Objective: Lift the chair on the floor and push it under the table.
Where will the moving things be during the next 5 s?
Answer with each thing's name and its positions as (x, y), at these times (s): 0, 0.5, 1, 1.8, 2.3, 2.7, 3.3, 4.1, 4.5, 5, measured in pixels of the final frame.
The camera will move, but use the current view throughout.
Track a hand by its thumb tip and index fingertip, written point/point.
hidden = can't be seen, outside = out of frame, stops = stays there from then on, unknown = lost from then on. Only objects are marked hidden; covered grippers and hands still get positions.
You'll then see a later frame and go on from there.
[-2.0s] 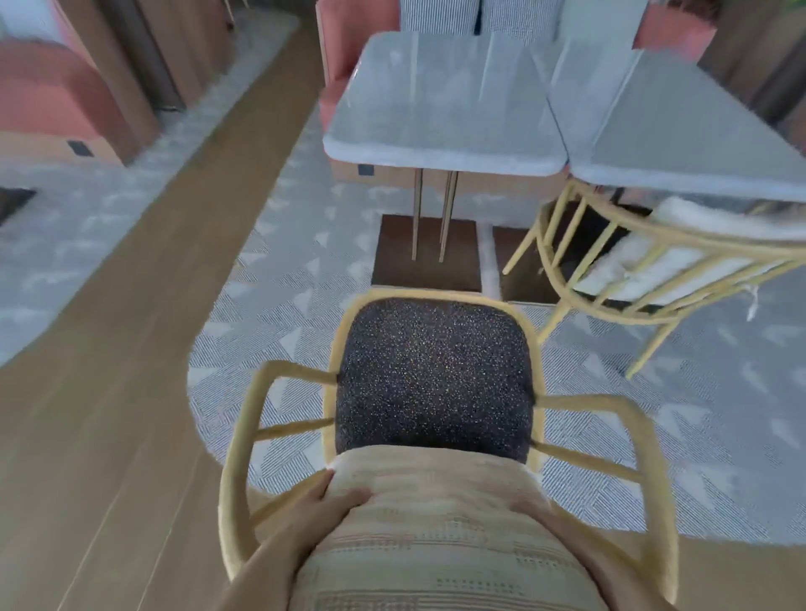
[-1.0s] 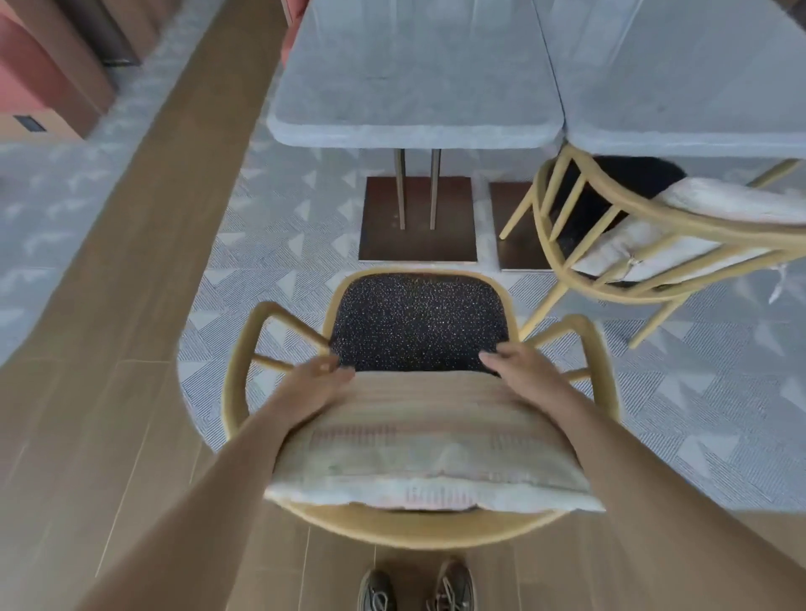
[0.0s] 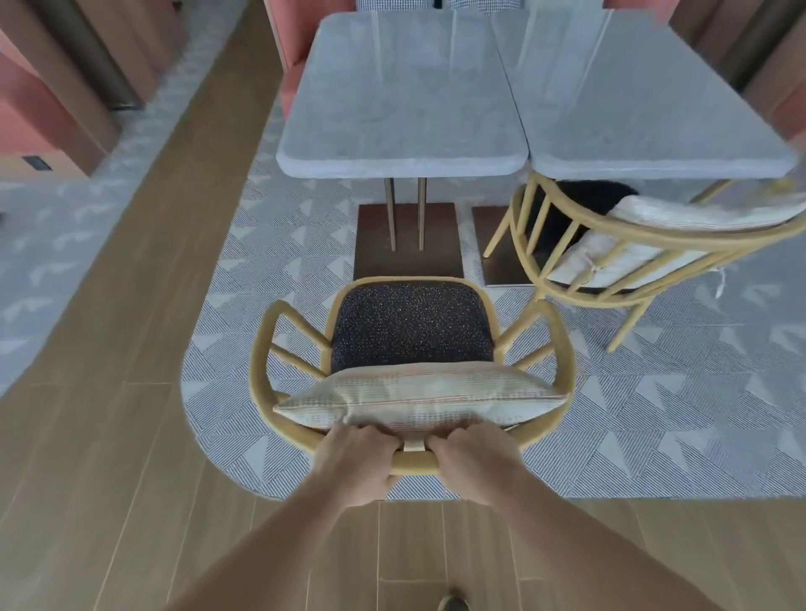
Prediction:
wooden armchair with cushion: (413, 365) (393, 294) (402, 265) (401, 266) (402, 263) (403, 274) (399, 283) stops
left hand: (394, 462)/(387, 453) (377, 353)/(370, 351) (388, 309)/(383, 303) (395, 307)/(384, 308) (392, 306)/(385, 306) (391, 321)/(384, 321) (328, 180)/(350, 190) outside outside (729, 253)/(705, 231)
right hand: (449, 453)/(441, 450) (412, 339)/(404, 337) (423, 297)/(415, 297) (423, 296)/(427, 302) (414, 297)/(428, 303) (416, 313)/(427, 318) (437, 196)/(434, 190) outside outside (775, 222)/(746, 225)

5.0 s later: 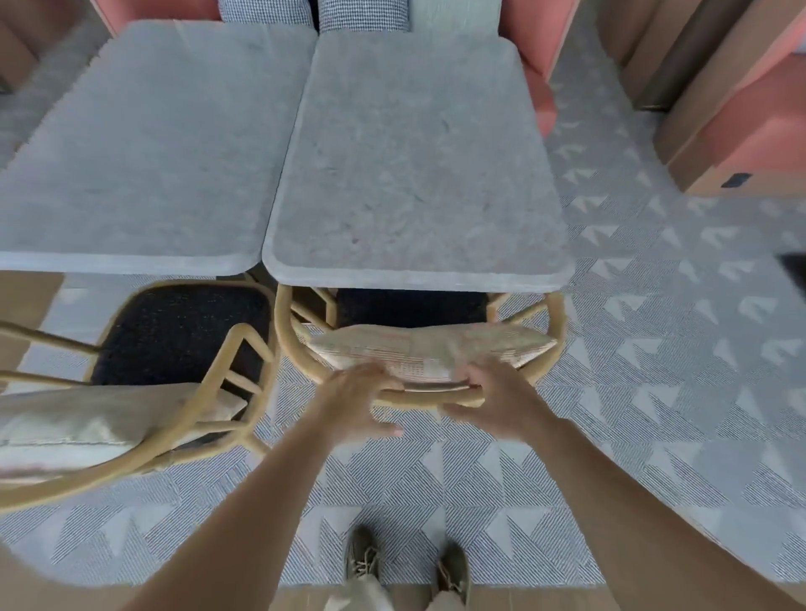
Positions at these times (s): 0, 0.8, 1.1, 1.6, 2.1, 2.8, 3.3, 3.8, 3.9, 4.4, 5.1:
wooden armchair with cushion: (418, 338) (419, 351) (413, 376) (415, 417) (416, 402) (415, 393) stops
left hand: (405, 428)/(404, 384) (395, 441)/(389, 430) (386, 481)/(381, 469) (390, 538)/(380, 524) (392, 512)/(384, 501) (394, 501)/(387, 485) (395, 501)/(389, 486) (256, 436)/(300, 391) (7, 472)/(124, 368) unknown
right hand: (437, 408)/(451, 380) (441, 433)/(449, 435) (438, 475)/(441, 474) (444, 537)/(448, 531) (447, 510)/(448, 508) (441, 498)/(447, 497) (447, 496)/(453, 496) (406, 470)/(394, 416) (438, 469)/(402, 356) unknown

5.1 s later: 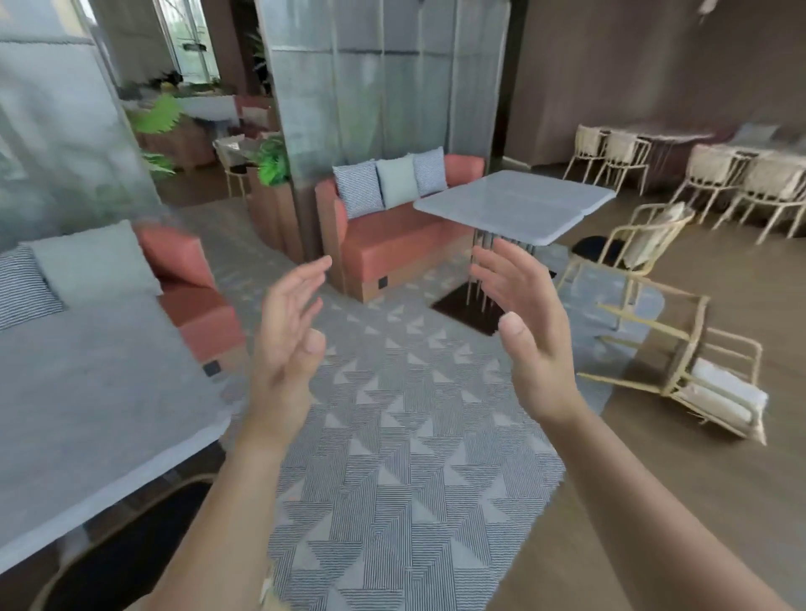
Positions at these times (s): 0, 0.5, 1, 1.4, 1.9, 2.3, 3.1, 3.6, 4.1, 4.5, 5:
wooden armchair with cushion: (690, 365) (690, 365) (690, 365) (690, 365) (690, 365) (690, 365) (690, 365) (690, 365) (690, 365) (685, 373) (711, 351)
left hand: (321, 316)/(328, 258) (551, 204)/(537, 185) (677, 174)/(681, 162) outside outside outside outside outside/(805, 225) (757, 336)/(731, 343) (725, 391)/(699, 396) (756, 370)/(741, 380)
right hand: (501, 290)/(491, 243) (659, 200)/(639, 187) (770, 183)/(770, 180) outside outside outside outside outside/(799, 209) (751, 323)/(732, 322) (725, 381)/(708, 370) (756, 355)/(748, 358)

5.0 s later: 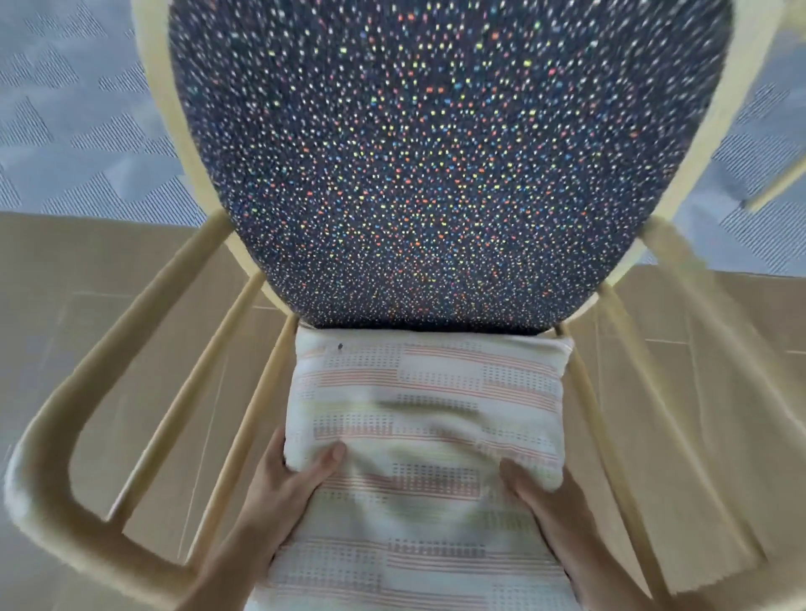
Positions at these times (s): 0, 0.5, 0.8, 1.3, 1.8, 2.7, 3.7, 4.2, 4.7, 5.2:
wooden armchair with cushion: (435, 321) (486, 98) outside outside hidden outside outside outside outside outside
left hand: (349, 450)/(329, 419) (237, 237)/(211, 182) outside outside unknown
right hand: (494, 459)/(509, 447) (754, 274)/(685, 338) outside outside unknown

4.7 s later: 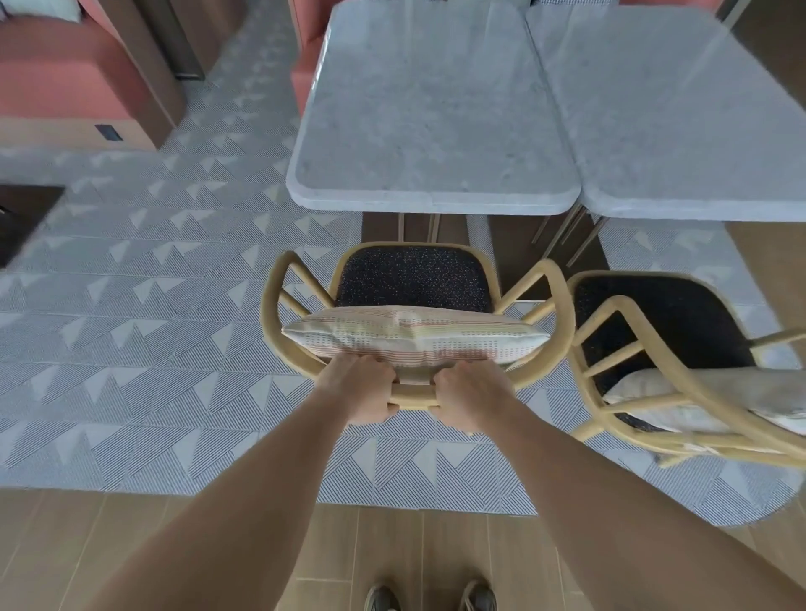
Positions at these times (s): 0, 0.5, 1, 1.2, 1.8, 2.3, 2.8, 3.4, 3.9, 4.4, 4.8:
wooden armchair with cushion: (416, 312) (402, 341) (407, 309) (409, 303) (409, 305) (406, 303) (403, 318) stops
wooden armchair with cushion: (686, 372) (686, 372) (686, 372) (686, 372) (686, 372) (686, 372) (686, 372) (686, 372) (686, 372) (681, 370) (662, 333)
left hand: (396, 399)/(383, 390) (378, 439)/(365, 431) (385, 392)/(370, 385) (390, 385)/(373, 378) (390, 385)/(371, 381) (401, 396)/(382, 377) (457, 382)/(458, 355) outside/(784, 339) outside outside outside/(790, 402)
right hand: (430, 396)/(448, 392) (420, 434)/(435, 430) (414, 394)/(433, 382) (420, 383)/(437, 375) (421, 382)/(441, 375) (409, 390)/(427, 366) (454, 377)/(457, 354) outside outside outside outside

